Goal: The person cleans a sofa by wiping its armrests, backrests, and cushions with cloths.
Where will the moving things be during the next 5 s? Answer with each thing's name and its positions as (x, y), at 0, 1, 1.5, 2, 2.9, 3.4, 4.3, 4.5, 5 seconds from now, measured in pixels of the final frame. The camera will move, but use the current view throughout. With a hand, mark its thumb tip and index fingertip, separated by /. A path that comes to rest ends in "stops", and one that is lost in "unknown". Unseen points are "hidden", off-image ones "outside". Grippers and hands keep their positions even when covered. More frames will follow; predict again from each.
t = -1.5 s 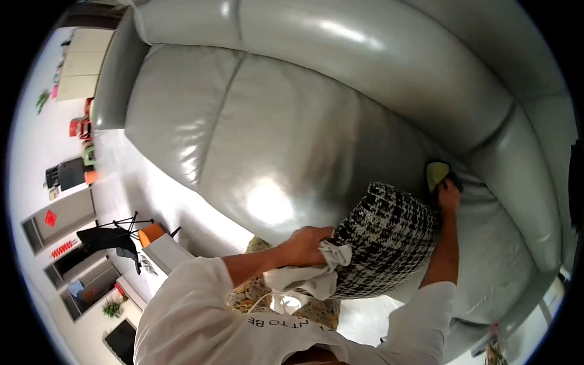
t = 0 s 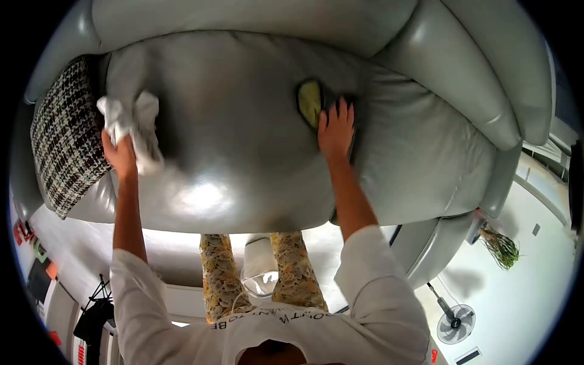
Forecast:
white cloth: (133, 128) (171, 86) (138, 213) (179, 281) (170, 198) (163, 195) (171, 223) (152, 267) (138, 228)
dark gray and green cloth: (319, 105) (311, 193) (154, 194) (138, 214) (264, 193) (318, 104) (226, 227) (164, 231) hidden
left hand: (124, 128)/(115, 122) (187, 86)/(177, 67) (149, 225)/(134, 213) (175, 280)/(172, 275) (171, 193)/(154, 184) (161, 186)/(151, 180) (174, 234)/(162, 222) (153, 267)/(147, 263) (139, 234)/(127, 227)
right hand: (322, 115)/(330, 106) (323, 189)/(330, 178) (146, 202)/(140, 191) (140, 227)/(133, 222) (264, 199)/(257, 184) (323, 110)/(333, 96) (213, 219)/(201, 212) (169, 221)/(161, 217) (214, 201)/(208, 198)

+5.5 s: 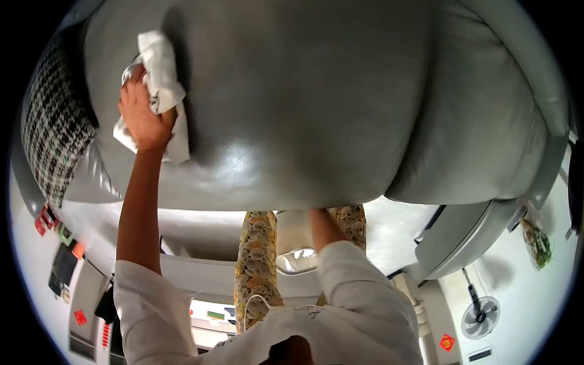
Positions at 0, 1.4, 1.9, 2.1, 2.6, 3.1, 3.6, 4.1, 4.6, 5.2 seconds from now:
white cloth: (157, 94) (129, 43) outside outside outside outside hidden hidden hidden hidden
dark gray and green cloth: hidden (455, 127) (459, 94) hidden hidden hidden hidden hidden hidden hidden
left hand: (168, 91)/(150, 70) (134, 28)/(121, 30) outside outside outside outside unknown
right hand: (315, 164)/(310, 161) (474, 124)/(461, 115) (486, 92)/(472, 88) unknown

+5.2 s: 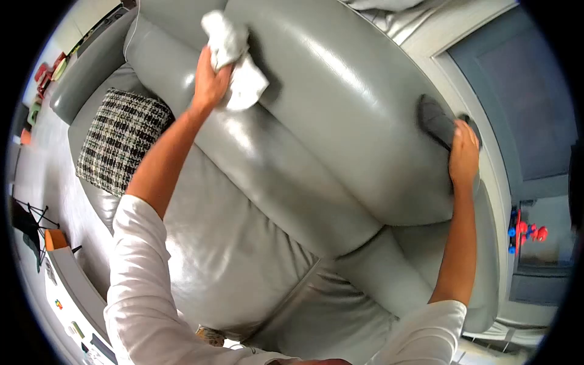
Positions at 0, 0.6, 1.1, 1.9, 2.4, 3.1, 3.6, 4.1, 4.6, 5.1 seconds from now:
white cloth: (233, 60) (358, 184) (224, 100) (205, 139) (298, 263) (310, 159) (357, 177) (307, 109) (174, 156) (288, 315)
dark gray and green cloth: (447, 126) (451, 123) (450, 119) (453, 116) (455, 118) (451, 120) (450, 121) (450, 121) (463, 125) hidden
left hand: (231, 59)/(224, 45) (358, 200)/(368, 199) (236, 94)/(226, 82) (204, 137)/(196, 136) (291, 263)/(290, 248) (298, 159)/(294, 140) (352, 191)/(349, 160) (314, 124)/(312, 94) (184, 154)/(174, 144) (290, 313)/(297, 309)
right hand: (456, 130)/(455, 122) (465, 135)/(462, 126) (461, 133)/(460, 121) (464, 134)/(464, 122) (465, 136)/(466, 124) (462, 133)/(461, 122) (462, 134)/(460, 122) (463, 134)/(461, 124) (464, 138)/(469, 127) (463, 136)/(469, 126)

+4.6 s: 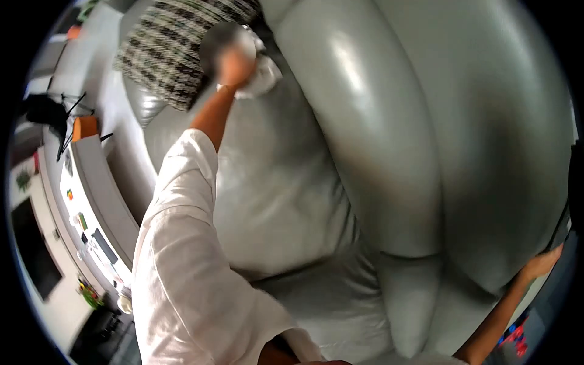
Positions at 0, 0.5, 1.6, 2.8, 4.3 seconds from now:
white cloth: (251, 66) (307, 285) (286, 264) (195, 182) (271, 241)
dark gray and green cloth: (560, 233) hidden hidden hidden (508, 318)
left hand: (266, 67)/(255, 50) (310, 284)/(318, 282) (279, 260)/(287, 257) (207, 195)/(202, 182) (268, 247)/(270, 236)
right hand: (554, 245)/(562, 238) (555, 242)/(562, 236) (553, 250)/(560, 243) (562, 237)/(568, 227) (514, 319)/(515, 313)

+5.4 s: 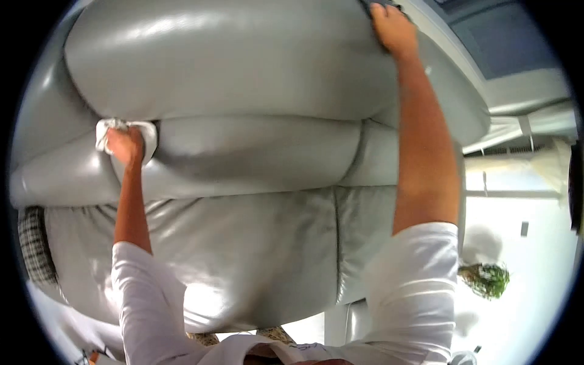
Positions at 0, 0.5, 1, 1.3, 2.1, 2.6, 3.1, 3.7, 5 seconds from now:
white cloth: (127, 139) (135, 152) (137, 154) (137, 153) outside outside outside outside (127, 17)
dark gray and green cloth: (381, 9) outside hidden outside (404, 20) (382, 4) outside (354, 5) (259, 131)
left hand: (129, 131)/(117, 130) (144, 152)/(139, 130) (146, 148)/(141, 135) (145, 147)/(139, 132) outside outside outside outside outside
right hand: (371, 10)/(383, 8) outside (67, 39)/(77, 24) outside (399, 19)/(405, 20) (382, 13)/(393, 12) (214, 20)/(230, 3) (348, 21)/(361, 12) (267, 142)/(273, 131)

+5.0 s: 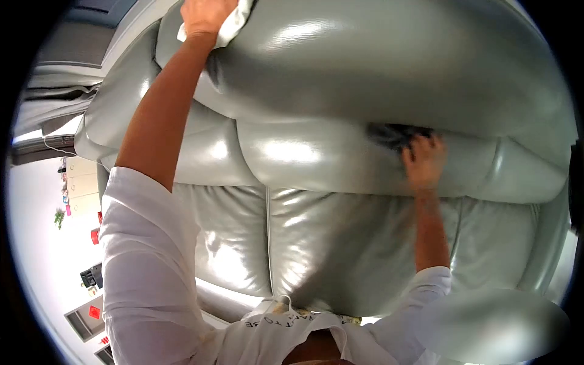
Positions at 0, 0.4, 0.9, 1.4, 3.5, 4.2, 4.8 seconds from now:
white cloth: (222, 20) outside (232, 15) outside (204, 27) (203, 13) hidden
dark gray and green cloth: (400, 137) (516, 158) (278, 112) (278, 141) (267, 170) (439, 202) (255, 201)
right hand: (408, 149)/(413, 139) (523, 163)/(518, 158) (263, 131)/(267, 127) (278, 151)/(280, 151) (263, 186)/(264, 182) (438, 196)/(448, 198) (252, 208)/(254, 198)

